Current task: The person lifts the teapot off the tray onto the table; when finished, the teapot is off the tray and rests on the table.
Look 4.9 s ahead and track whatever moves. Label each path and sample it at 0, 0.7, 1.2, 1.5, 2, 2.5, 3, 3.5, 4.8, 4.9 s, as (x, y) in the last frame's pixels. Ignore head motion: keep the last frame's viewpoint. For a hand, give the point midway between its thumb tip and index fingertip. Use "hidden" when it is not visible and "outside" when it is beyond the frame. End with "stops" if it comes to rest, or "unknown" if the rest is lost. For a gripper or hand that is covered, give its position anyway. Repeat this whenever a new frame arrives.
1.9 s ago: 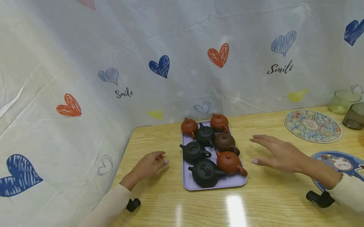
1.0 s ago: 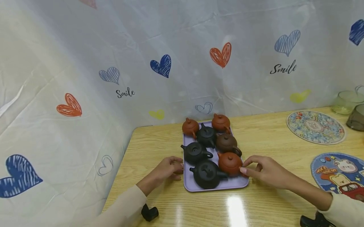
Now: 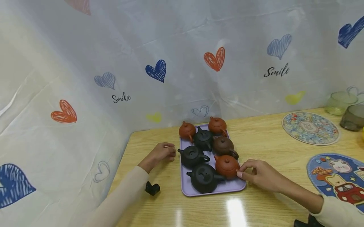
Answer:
wide red clay teapot: (227, 166) (227, 166) (232, 169) (237, 165) (244, 147) (249, 134) (248, 128) (245, 127) (237, 121) (237, 121)
left hand: (174, 148) (181, 144) (180, 144) stops
right hand: (237, 175) (237, 174) (242, 173) (249, 168) (257, 149) (262, 134) (258, 126) (254, 123) (244, 119) (245, 119)

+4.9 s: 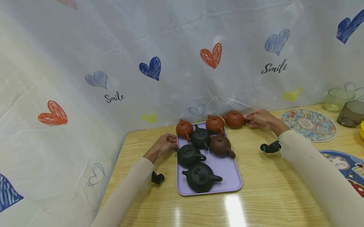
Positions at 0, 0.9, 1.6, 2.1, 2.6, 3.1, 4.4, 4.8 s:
brown clay teapot: (220, 146) (220, 146) (220, 146) (220, 146) (221, 147) (222, 150) (230, 142) (239, 134)
right hand: (243, 117) (250, 114) (231, 151) (228, 155) (229, 152) (232, 151) (242, 139) (250, 132)

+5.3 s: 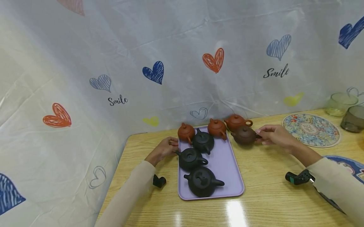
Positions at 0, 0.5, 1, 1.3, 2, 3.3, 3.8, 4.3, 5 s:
right hand: (254, 133) (252, 134) (253, 133) (259, 131) (252, 142) (214, 185) (214, 186) (215, 183) (222, 179)

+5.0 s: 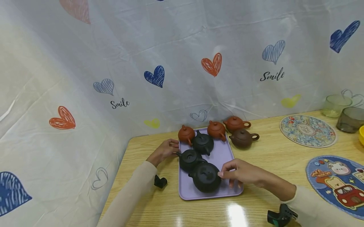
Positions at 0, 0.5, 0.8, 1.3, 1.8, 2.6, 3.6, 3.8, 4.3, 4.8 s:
large black teapot: (206, 177) (220, 175) (232, 170) (247, 160) (250, 159) stops
right hand: (221, 178) (236, 174) (248, 168) (263, 158) (265, 157) (264, 145) (207, 162) (203, 163) (200, 164) (199, 164)

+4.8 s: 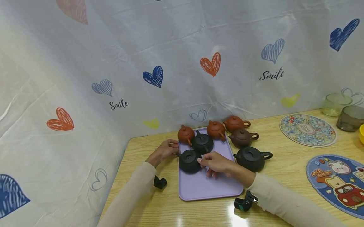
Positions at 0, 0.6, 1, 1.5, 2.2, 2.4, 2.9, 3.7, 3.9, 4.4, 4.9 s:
flat black teapot: (190, 161) (190, 163) (192, 167) (204, 178) (229, 182) (235, 182) (253, 187) (261, 189) stops
right hand: (199, 164) (200, 164) (203, 168) (219, 177) (249, 183) (255, 183) (274, 186) (280, 185) (278, 183) (271, 161) (222, 144)

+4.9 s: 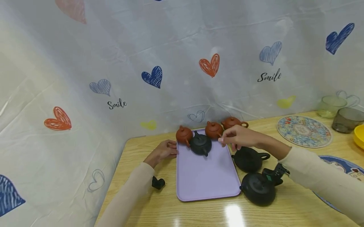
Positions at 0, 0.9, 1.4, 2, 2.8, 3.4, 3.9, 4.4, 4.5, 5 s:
round black teapot: (201, 144) (200, 144) (201, 145) (206, 148) (221, 143) (244, 131) (259, 121) (264, 128) stops
right hand: (221, 144) (203, 153) (206, 151) (214, 148) (235, 142) (258, 127) (271, 116) (275, 123) stops

